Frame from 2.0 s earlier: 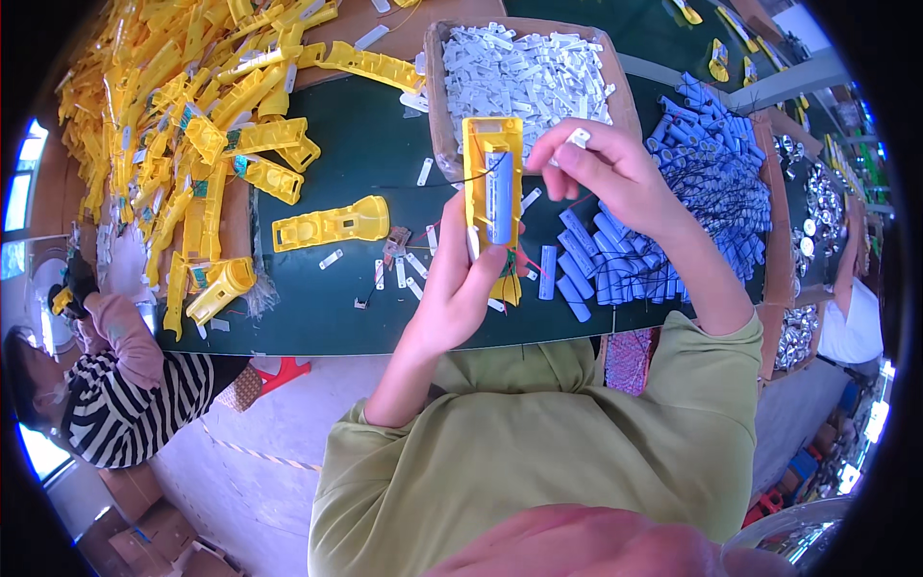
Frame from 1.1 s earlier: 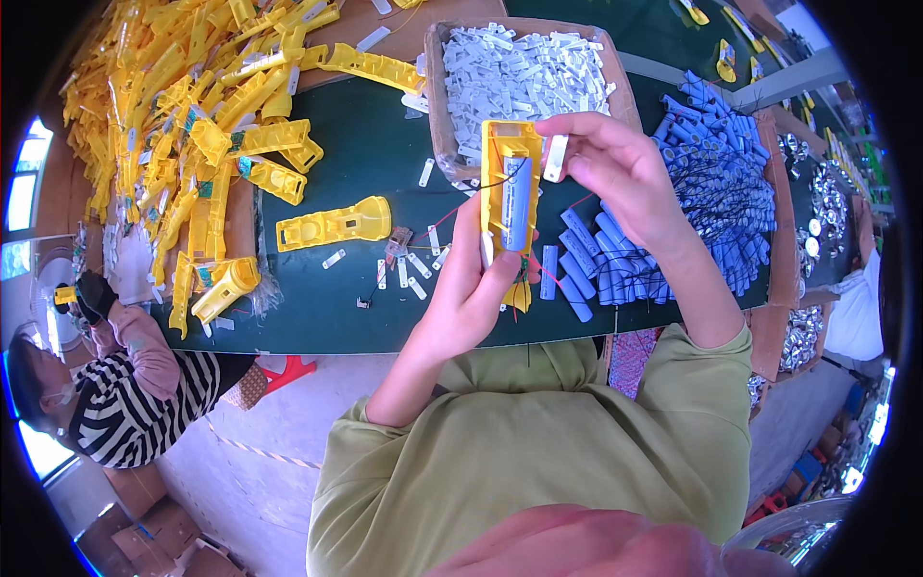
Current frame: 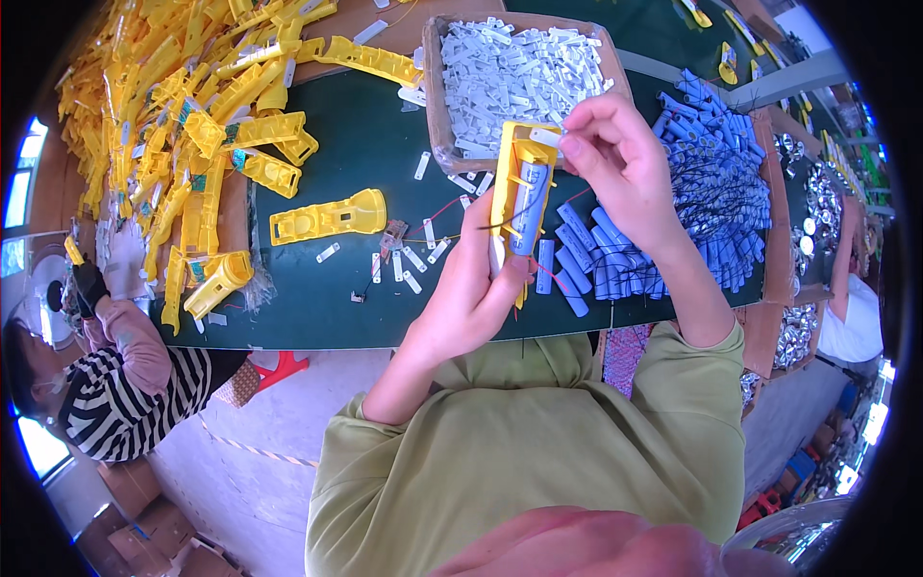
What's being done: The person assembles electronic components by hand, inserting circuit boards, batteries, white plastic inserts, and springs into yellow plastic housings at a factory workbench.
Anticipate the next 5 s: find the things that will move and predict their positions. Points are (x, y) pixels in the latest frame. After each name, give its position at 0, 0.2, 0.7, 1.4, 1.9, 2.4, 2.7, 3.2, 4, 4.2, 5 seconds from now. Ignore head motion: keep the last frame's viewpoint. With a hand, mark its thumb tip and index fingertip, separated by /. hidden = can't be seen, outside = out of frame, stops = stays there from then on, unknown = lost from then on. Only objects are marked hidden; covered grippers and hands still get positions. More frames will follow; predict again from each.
yellow plastic housing: (522, 205) (521, 210) (516, 200) (650, 41) (679, 42) stops
blue cylindrical battery: (529, 208) (528, 213) (518, 190) (650, 32) (678, 33) stops
small white plastic insert: (547, 137) (535, 140) (518, 124) hidden hidden hidden hidden hidden hidden hidden hidden
yellow plastic housing: hidden hidden hidden (269, 103) (399, 8) (380, 5) (306, 25) (525, 120) (572, 222) (573, 224) (551, 177)
left hand: (515, 262)/(508, 192) (513, 265)/(512, 197) (513, 244)/(519, 185) (284, 147)/(283, 110) outside (345, 36)/outside (324, 68)/(328, 31) (507, 187)/(488, 150) (534, 258)/(561, 228) (546, 272)/(569, 233) (526, 221)/(526, 169)
right hand: (567, 144)/(565, 127) (555, 143)/(561, 134) (541, 176)/(536, 120) (661, 16)/(661, 15) (474, 75)/outside (610, 125)/(465, 197) (660, 200)/(607, 133) (619, 91)/(596, 134) (619, 159)/(594, 124) (592, 151)/(597, 122) (562, 194)/(568, 197)

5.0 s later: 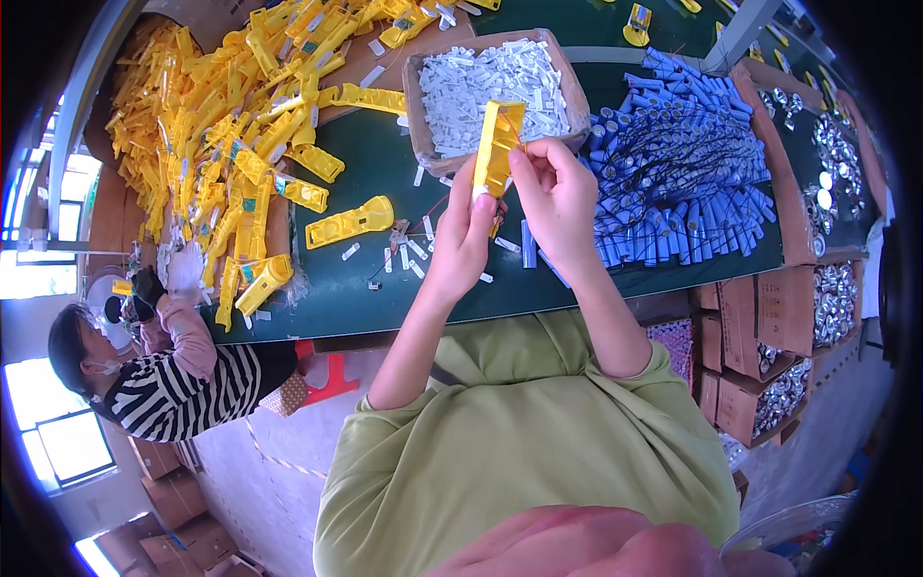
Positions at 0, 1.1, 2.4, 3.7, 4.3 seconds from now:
yellow plastic housing: (496, 156) (478, 124) (497, 130) (507, 154) (490, 143)
blue cylindrical battery: hidden hidden hidden (519, 155) (499, 135)
left hand: (482, 194)/(480, 156) (476, 148)/(485, 133) (488, 179)/(484, 127) (511, 199)/(499, 150) (496, 185)/(487, 145)
right hand: (504, 166)/(514, 169) (532, 178)/(526, 164) (644, 80)/(629, 59) (510, 142)/(516, 118) (494, 130)/(500, 112)

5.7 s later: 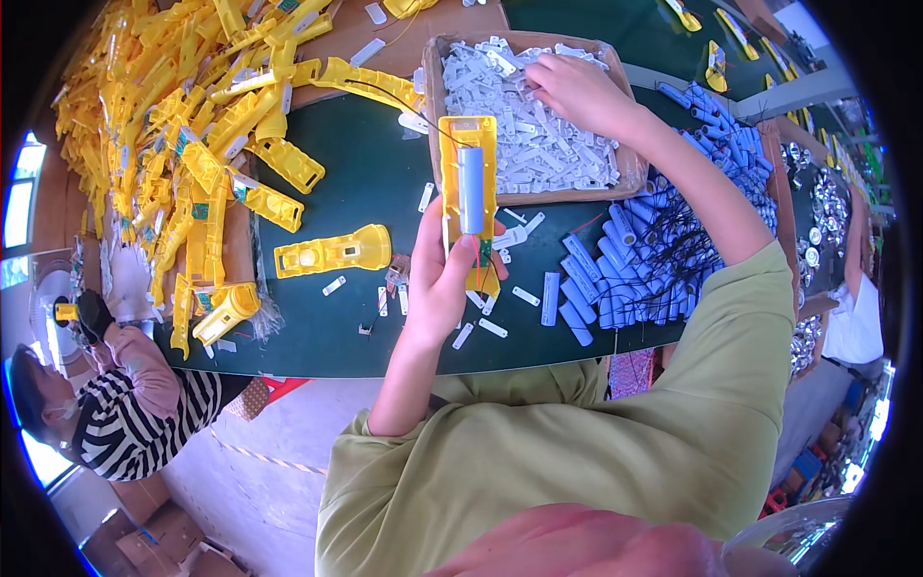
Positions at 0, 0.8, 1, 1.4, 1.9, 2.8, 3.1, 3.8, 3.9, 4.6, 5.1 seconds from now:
yellow plastic housing: (469, 195) (528, 248) (527, 244) (531, 246) (530, 244) (648, 34) (676, 40) stops
blue cylindrical battery: (470, 190) (534, 267) (532, 266) (540, 270) (539, 251) (654, 29) (680, 34) stops
small white plastic insert: hidden (602, 193) (602, 223) (587, 231) (556, 182) hidden hidden hidden hidden hidden hidden
yellow plastic housing: hidden hidden hidden hidden hidden (281, 69) (264, 69) (496, 33) (530, 111) (346, 130) (422, 173)
left hand: (468, 235)/(462, 190) (521, 318)/(506, 245) (522, 321)/(510, 245) (523, 316)/(503, 245) (518, 299)/(512, 237) (290, 125)/(281, 94) (262, 120)/(255, 107) (440, 159)/(433, 98) (456, 165)/(460, 101) (298, 287)/(374, 104) (352, 183)/(455, 139)
right hand: (536, 93)/(540, 85) (606, 213)/(605, 185) (611, 212)/(610, 182) (611, 236)/(623, 215) (562, 184)/(584, 157) (653, 15)/(663, 13) (673, 6)/(680, 5) (528, 28)/(498, 5) (537, 56)/(504, 18) (542, 329)/(513, 286) (742, 249)/(662, 182)

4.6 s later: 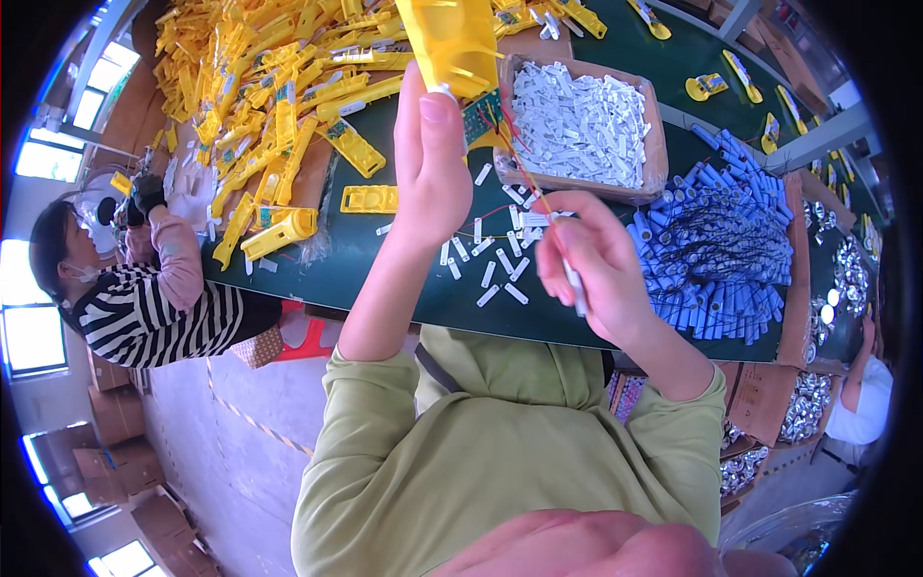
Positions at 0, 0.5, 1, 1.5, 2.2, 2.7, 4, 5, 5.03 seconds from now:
yellow plastic housing: (459, 58) (495, 94) (476, 115) (481, 110) (497, 128) (476, 163) (278, 159) (250, 120) (250, 127)
left hand: (423, 94)/(474, 56) (448, 100)/(516, 101) (428, 99)/(508, 89) (454, 114)/(506, 105) (459, 92)/(513, 96) (434, 106)/(513, 118) (271, 170)/(342, 142) (457, 302)/(453, 291) (456, 302)/(452, 290)
right hand: (558, 238)/(540, 208) (677, 126)/(629, 103) (637, 179)/(632, 153) (530, 169)/(547, 156) (581, 112)/(567, 115) (605, 150)/(587, 144) (320, 57)/(320, 43) (278, 64)/(272, 67) (277, 63)/(271, 64)

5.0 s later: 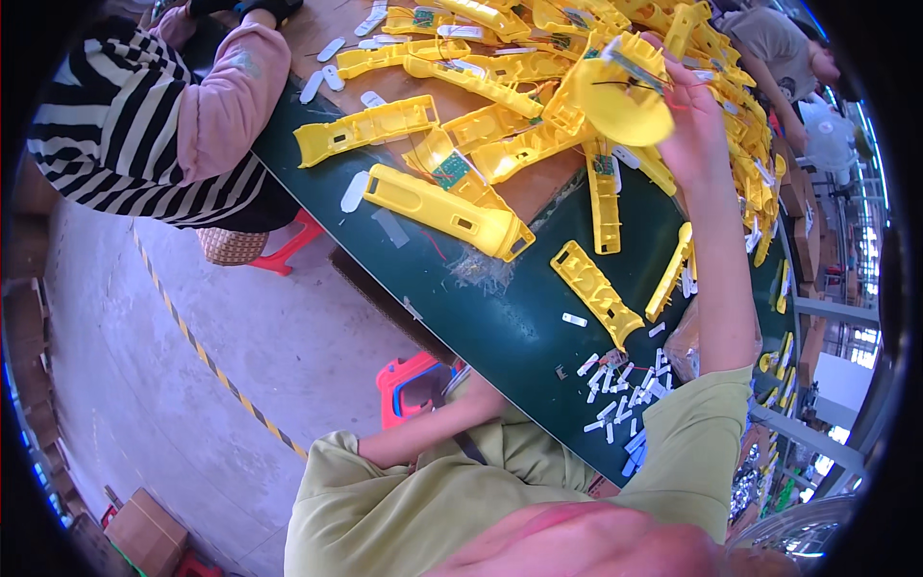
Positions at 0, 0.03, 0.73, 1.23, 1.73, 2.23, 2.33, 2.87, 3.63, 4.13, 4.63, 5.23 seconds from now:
yellow plastic housing: (623, 84) (603, 80) (415, 26) (392, 39) (391, 36) (406, 41) (406, 41) hidden hidden hidden hidden hidden
yellow plastic housing: hidden hidden hidden hidden hidden hidden hidden hidden (782, 370) (784, 434) (754, 406) (687, 443)
left hand: (524, 376)/(526, 363) (525, 376)/(526, 363) (533, 367)/(537, 348) (531, 368)/(536, 350) (526, 370)/(533, 356) (528, 382)/(536, 365) (519, 401)/(532, 381) (593, 212)/(646, 213) (809, 369)/(808, 320) (780, 445)/(812, 401) (723, 423)/(735, 382) (652, 475)/(682, 441)
right hand: (675, 66)/(644, 39) (672, 59)/(644, 34) (481, 31)/(510, 19) (471, 67)/(503, 53) (428, 30)/(416, 15) (642, 98)/(629, 78) (709, 184)/(699, 165) (728, 403)/(727, 391) (746, 393)/(777, 354) (747, 465)/(724, 439) (748, 508)/(760, 470) (731, 435)/(713, 436)

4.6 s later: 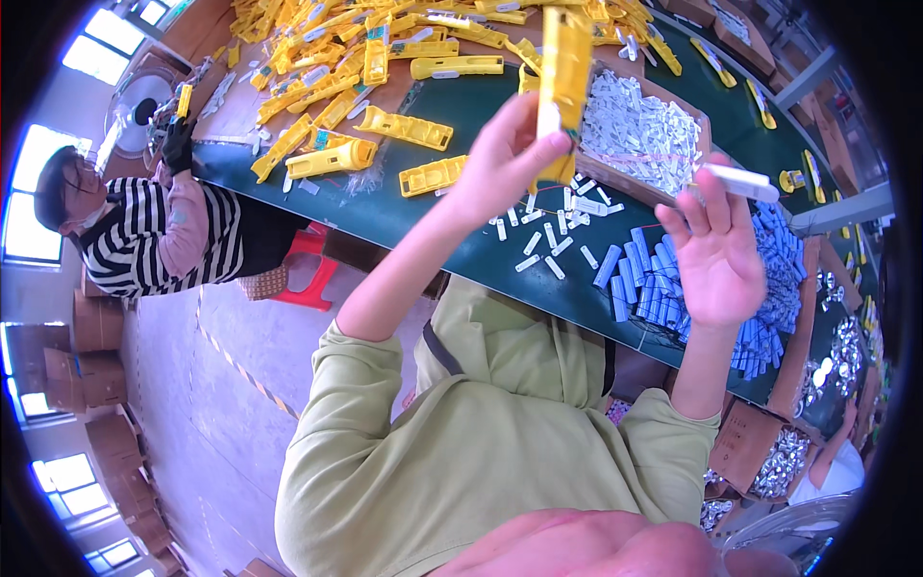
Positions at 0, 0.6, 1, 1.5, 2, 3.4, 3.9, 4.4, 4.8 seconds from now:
yellow plastic housing: (561, 89) (633, 226) (632, 259) (619, 220) (619, 226) (586, 203) (587, 198) (573, 180) (563, 179)
blue cylindrical battery: hidden hidden hidden hidden hidden hidden (738, 220) (617, 201) (605, 207)
left hand: (570, 139)/(564, 105) (605, 278)/(606, 217) (609, 279)/(622, 269) (586, 224)/(608, 208) (591, 226)/(609, 214) (564, 199)/(582, 195) (566, 189)/(587, 189) (554, 193)/(563, 171) (548, 194)/(558, 175)
right hand: (755, 229)/(715, 165) (701, 197)/(676, 210) (722, 233)/(658, 226) (693, 230)/(650, 183) (695, 217)/(648, 185) (699, 220)/(708, 214) (754, 218)/(756, 199) (598, 188)/(606, 182) (577, 195)/(579, 195)

